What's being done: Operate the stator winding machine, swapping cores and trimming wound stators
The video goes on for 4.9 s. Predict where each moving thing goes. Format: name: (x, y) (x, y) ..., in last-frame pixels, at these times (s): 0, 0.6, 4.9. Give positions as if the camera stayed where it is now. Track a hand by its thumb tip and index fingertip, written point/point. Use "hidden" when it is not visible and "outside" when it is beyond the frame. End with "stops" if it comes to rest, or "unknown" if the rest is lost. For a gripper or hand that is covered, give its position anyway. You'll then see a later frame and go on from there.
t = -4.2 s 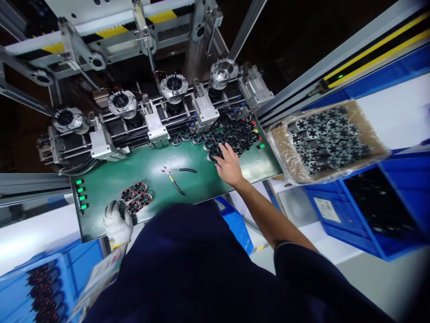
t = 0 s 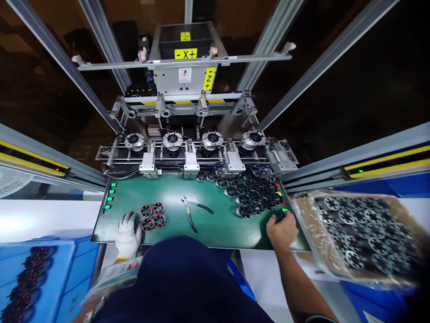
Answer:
left hand: (139, 223)/(136, 215) (140, 223)/(138, 216) (124, 271)/(126, 259)
right hand: (273, 216)/(285, 209) (193, 224)/(192, 213) unknown

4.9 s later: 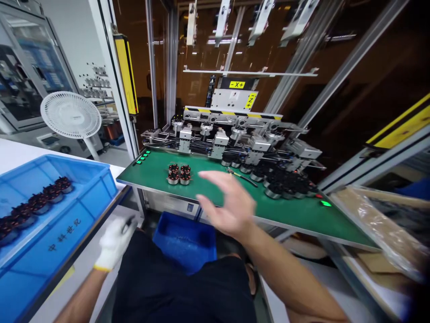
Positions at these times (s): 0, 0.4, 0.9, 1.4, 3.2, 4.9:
copper-wound stator: (173, 178) (173, 178) (164, 180) (164, 180) (165, 181) (149, 177)
left hand: (133, 221)/(135, 217) (173, 184)/(173, 176) (161, 181)/(159, 181) (161, 181)/(159, 179) (165, 185)/(162, 185) (156, 181)/(150, 179)

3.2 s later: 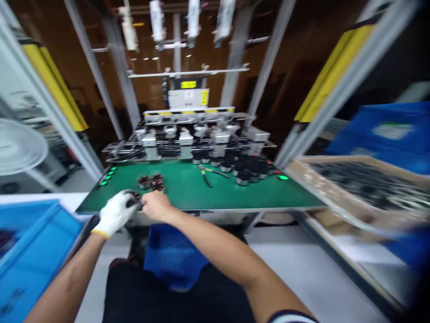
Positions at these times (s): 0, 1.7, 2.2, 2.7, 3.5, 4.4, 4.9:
copper-wound stator: (134, 199) (115, 199) (116, 199) (122, 199) (119, 197) hidden hidden
left hand: (134, 205)/(131, 205) (122, 202)/(116, 202) (122, 202)/(116, 202) (128, 202)/(120, 204) (123, 198)/(118, 195) (140, 192)/(137, 193) (142, 192)/(143, 183)

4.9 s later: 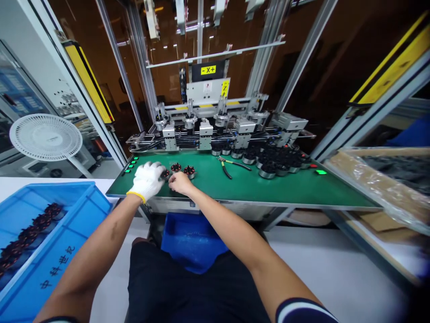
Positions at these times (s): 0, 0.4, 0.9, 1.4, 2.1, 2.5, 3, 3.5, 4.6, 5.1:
copper-wound stator: (165, 175) (164, 179) hidden hidden hidden hidden hidden hidden (154, 182) (154, 182)
copper-wound stator: (176, 168) (176, 168) (176, 168) (176, 168) (176, 168) (178, 172) (173, 175) (173, 176) (164, 178) (164, 178)
left hand: (165, 180)/(165, 172) (168, 188)/(167, 179) (175, 177)/(167, 175) (176, 178)/(173, 180) (180, 184)/(180, 183) (179, 178)/(177, 174) (175, 179)/(171, 177) (177, 178)/(170, 178) (191, 178)/(189, 175) (191, 180)/(186, 178)
right hand: (171, 186)/(168, 185) (181, 194)/(178, 195) (189, 174)/(191, 172) (178, 167)/(175, 179) (179, 173)/(176, 176) (185, 185)/(180, 181) (177, 183)/(175, 185) (179, 186)/(174, 185) (194, 177)/(194, 178) (206, 185)/(200, 186)

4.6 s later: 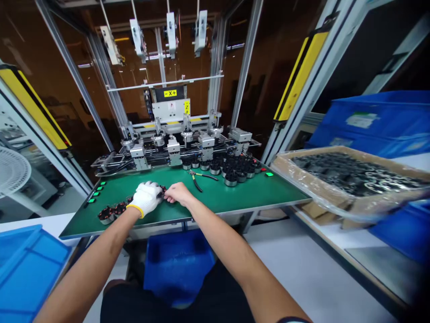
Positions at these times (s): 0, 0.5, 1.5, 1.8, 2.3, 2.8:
wire cutters with yellow-black handles: (199, 178) (199, 178) (199, 178) (199, 178) (197, 192) (164, 310)
copper-wound stator: (161, 192) (157, 195) (114, 277) (103, 298) (98, 301) (97, 309)
left hand: (162, 197)/(160, 194) (162, 199)/(158, 197) (125, 278)/(106, 253) (115, 297)/(98, 272) (112, 296)/(94, 274) (113, 300)/(96, 278)
right hand: (165, 195)/(165, 196) (178, 201)/(172, 203) (184, 186)/(194, 175) (187, 183)/(198, 176) (193, 195)/(192, 190) outside/(150, 295)

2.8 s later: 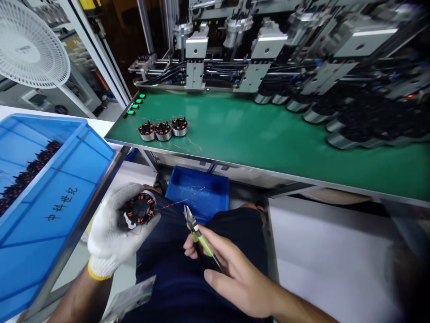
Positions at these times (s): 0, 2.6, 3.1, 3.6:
wire cutters with yellow-black handles: (200, 237) (258, 128) (259, 128) (225, 218)
copper-wound stator: (147, 131) (147, 131) (148, 131) (125, 168)
copper-wound stator: (139, 209) hidden (53, 150) hidden
left hand: (154, 211)/(139, 189) (81, 104)/(75, 88) (149, 141)/(152, 124) (142, 173)/(120, 146)
right hand: (206, 274)/(191, 225) (257, 136)/(256, 120) (263, 139)/(258, 119) (226, 241)/(216, 203)

